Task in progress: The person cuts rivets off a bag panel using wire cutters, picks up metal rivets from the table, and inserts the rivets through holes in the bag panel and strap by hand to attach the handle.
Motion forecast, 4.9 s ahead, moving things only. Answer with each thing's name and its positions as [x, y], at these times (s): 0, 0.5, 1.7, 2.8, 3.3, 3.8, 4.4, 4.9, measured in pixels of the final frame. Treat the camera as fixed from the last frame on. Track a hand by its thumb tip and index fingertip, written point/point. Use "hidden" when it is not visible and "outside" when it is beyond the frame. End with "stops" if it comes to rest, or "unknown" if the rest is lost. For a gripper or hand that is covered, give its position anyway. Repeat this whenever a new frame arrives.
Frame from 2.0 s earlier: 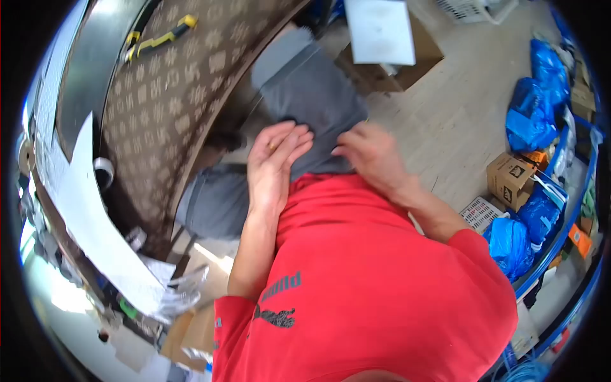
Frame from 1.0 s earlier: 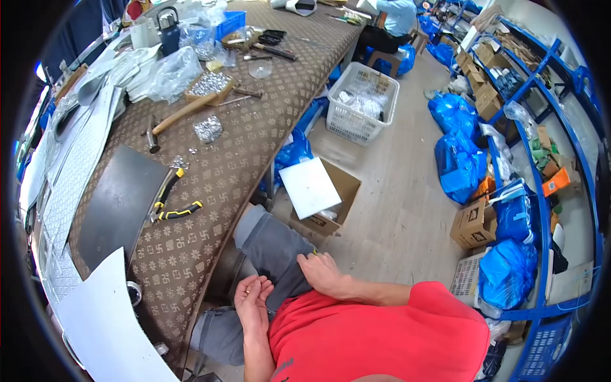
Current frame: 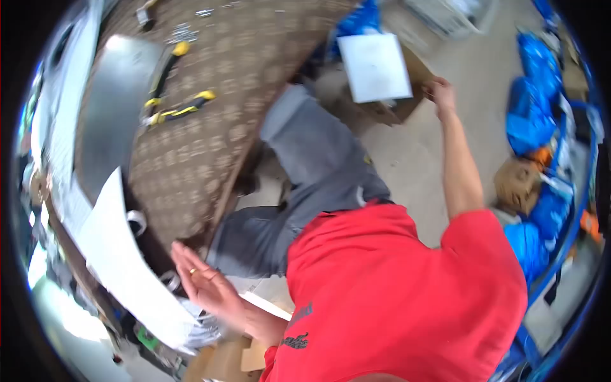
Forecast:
white patterned bag panel with strap: [124, 267] [123, 275] [122, 281] [133, 276] stops
yellow and black wire cutters: [170, 95] [170, 95] [167, 98] [129, 219] [130, 223] [137, 219] [133, 223] [135, 217]
left hand: [180, 270]/[174, 248] [141, 267]/[133, 255] [103, 253]/[103, 242] [136, 253]/[127, 247] [137, 253]/[129, 245] [137, 254]/[129, 247] [137, 252]/[132, 240] [140, 248]/[137, 237]
right hand: [431, 81]/[429, 77] [121, 211]/[104, 213] [166, 112]/[146, 87] [141, 222]/[106, 224] [140, 225]/[107, 227] [147, 222]/[116, 223] [145, 228]/[109, 223] [145, 221]/[111, 218]

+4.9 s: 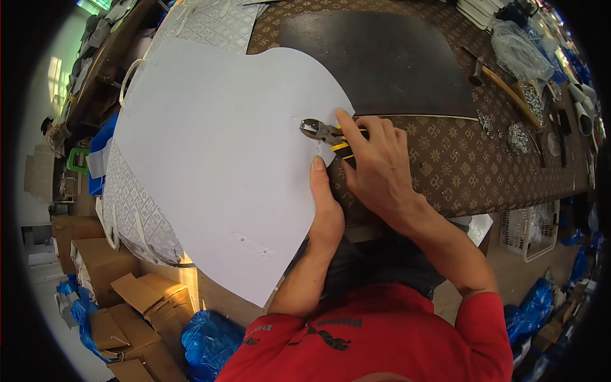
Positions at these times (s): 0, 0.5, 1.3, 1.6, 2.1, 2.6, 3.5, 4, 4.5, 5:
white patterned bag panel with strap: [232, 158] [230, 157] [229, 162] [233, 164] [250, 124] [229, 155] [242, 172] [237, 163] [245, 151] [245, 152]
yellow and black wire cutters: [338, 138] [341, 136] [337, 138] [344, 139] [328, 140] [346, 137] [355, 141] [342, 135] [486, 161] [501, 176]
left hand: [317, 164]/[320, 151] [316, 168]/[312, 152] [317, 166]/[319, 152] [325, 164]/[316, 145] [322, 160]/[320, 142] [329, 159]/[327, 140] [336, 162]/[322, 140] [324, 162]/[315, 149] [327, 157]/[307, 137] [333, 160]/[312, 139]
right hand: [350, 158]/[343, 111] [356, 151]/[348, 124] [346, 159]/[345, 115] [355, 153]/[347, 115] [342, 153]/[345, 137] [339, 159]/[346, 123] [368, 166]/[367, 120] [360, 148]/[363, 128] [479, 178]/[493, 153] [432, 174]/[432, 158]

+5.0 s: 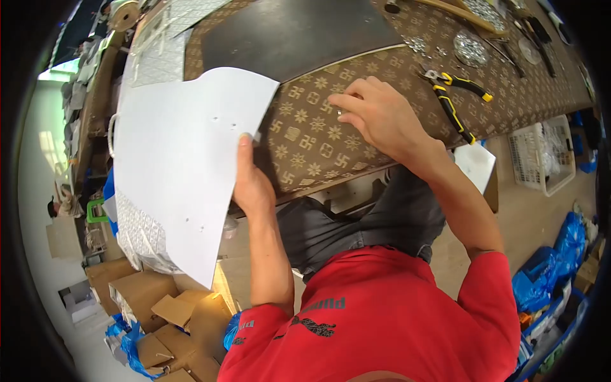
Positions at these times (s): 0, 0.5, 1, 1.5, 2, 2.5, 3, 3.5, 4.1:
white patterned bag panel with strap: [186, 158] [185, 175] [175, 199] [176, 218] [199, 224] [178, 217] [208, 179] stops
left hand: [245, 140]/[229, 128] [272, 173]/[262, 158] [233, 201]/[237, 183] [245, 214]/[248, 197] [258, 222]/[258, 209] [256, 222]/[257, 208] [339, 230]/[340, 213] [435, 237]/[439, 222] [352, 255]/[344, 214]
right hand: [351, 118]/[343, 103] [266, 144]/[224, 129] [266, 179]/[217, 174] [268, 209]/[229, 207] [288, 206]/[245, 207] [286, 213]/[247, 206] [350, 239]/[341, 228] [444, 237]/[446, 232] [492, 209]/[496, 204]

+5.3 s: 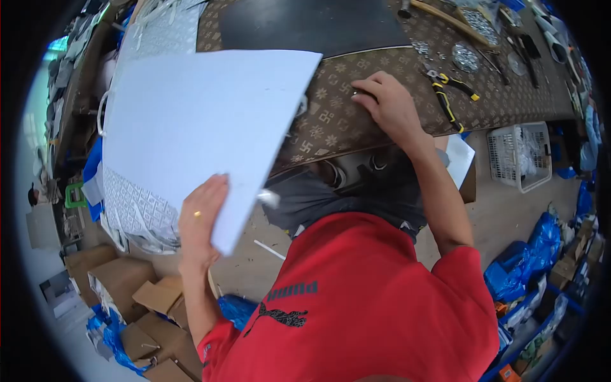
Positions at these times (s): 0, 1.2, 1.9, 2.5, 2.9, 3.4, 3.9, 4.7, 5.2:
white patterned bag panel with strap: [200, 129] [211, 150] [208, 153] [219, 119] [233, 96] [235, 85] [260, 58] [226, 82] [229, 90]
small metal rivet: [354, 93] [245, 170] [244, 172] hidden hidden hidden hidden hidden hidden
small metal rivet: hidden hidden hidden hidden hidden hidden hidden [417, 50] [362, 82]
left hand: [225, 216]/[222, 182] [239, 199]/[240, 190] [240, 204]/[240, 194] [243, 202]/[251, 172] [273, 183]/[286, 150] [276, 181]/[283, 145] [299, 171]/[302, 127] [280, 167]/[291, 127] [281, 165]/[288, 131]
right hand: [363, 93]/[362, 85] [252, 164]/[247, 163] [269, 157]/[252, 148] [291, 161]/[281, 156] [390, 71]/[387, 68] [443, 59]/[443, 55] [453, 39]/[456, 40] [418, 57]/[414, 48] [384, 68]/[380, 63]

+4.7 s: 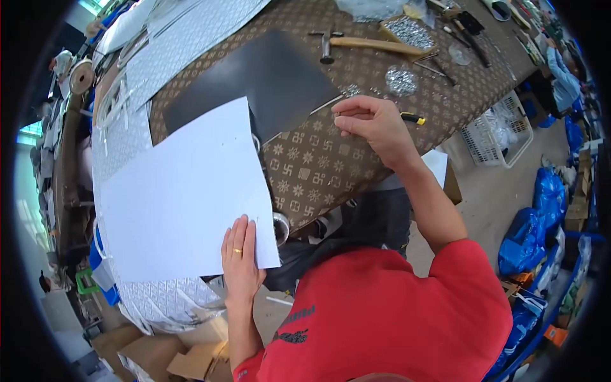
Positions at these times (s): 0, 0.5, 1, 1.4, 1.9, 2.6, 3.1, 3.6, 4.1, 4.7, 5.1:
white patterned bag panel with strap: [186, 196] [191, 201] [188, 226] [189, 235] [166, 231] [179, 220] [204, 201] [163, 190] [168, 218] [173, 220] [173, 216]
small metal rivet: hidden hidden [233, 230] [233, 242] [234, 248] hidden hidden hidden hidden hidden hidden
small metal rivet: [337, 115] [293, 171] [257, 222] [251, 240] hidden hidden hidden hidden hidden hidden hidden
left hand: [254, 255]/[250, 223] [254, 254]/[249, 227] [246, 254]/[245, 240] [247, 265]/[248, 257] [249, 274]/[251, 264] [257, 278]/[257, 240] [274, 253]/[270, 221] [160, 255]/[167, 231] [195, 238]/[197, 213] [207, 238]/[206, 213] [210, 240]/[212, 216]
right hand: [339, 123]/[334, 113] [311, 145]/[308, 139] [261, 217]/[263, 217] [252, 236]/[258, 237] [254, 243]/[257, 241] [250, 231]/[250, 223] [285, 214]/[274, 209] [413, 75]/[411, 70] [397, 71]/[403, 69] [375, 76]/[370, 70] [243, 202]/[237, 198]

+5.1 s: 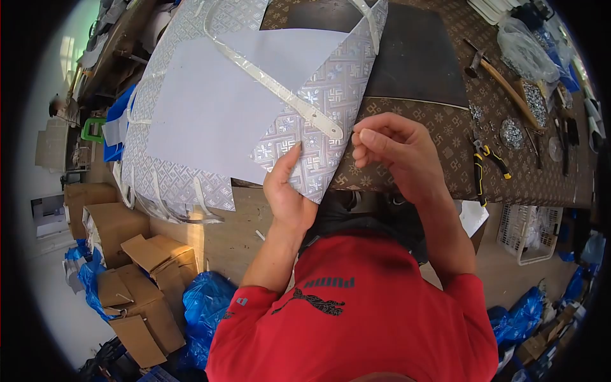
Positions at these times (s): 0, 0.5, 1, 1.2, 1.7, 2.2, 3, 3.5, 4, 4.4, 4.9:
white patterned bag panel with strap: [263, 100] [263, 113] [269, 111] [289, 111] [297, 98] [263, 102] [269, 109] [267, 112] [279, 112] [276, 118] [358, 114]
round metal rivet cap: [354, 132] [342, 141] [331, 136] [327, 134] [319, 130] [321, 127] hidden hidden hidden [344, 155] hidden
left hand: [291, 149]/[305, 126] [290, 156]/[306, 137] [295, 167]/[300, 146] [296, 163]/[301, 142] [290, 145]/[305, 121] [283, 146]/[297, 120] [304, 162]/[313, 141] [315, 172]/[323, 146] [323, 181]/[325, 150] [295, 168]/[298, 145] [350, 194]/[383, 180]
right hand: [368, 135]/[361, 128] [349, 148]/[348, 137] [344, 149]/[351, 144] [357, 149]/[364, 142] [519, 137]/[521, 136] [524, 126]/[525, 126] [341, 138]/[342, 130] [346, 142]/[364, 130] [355, 152]/[371, 142] [433, 130]/[438, 120] [519, 136]/[522, 133]

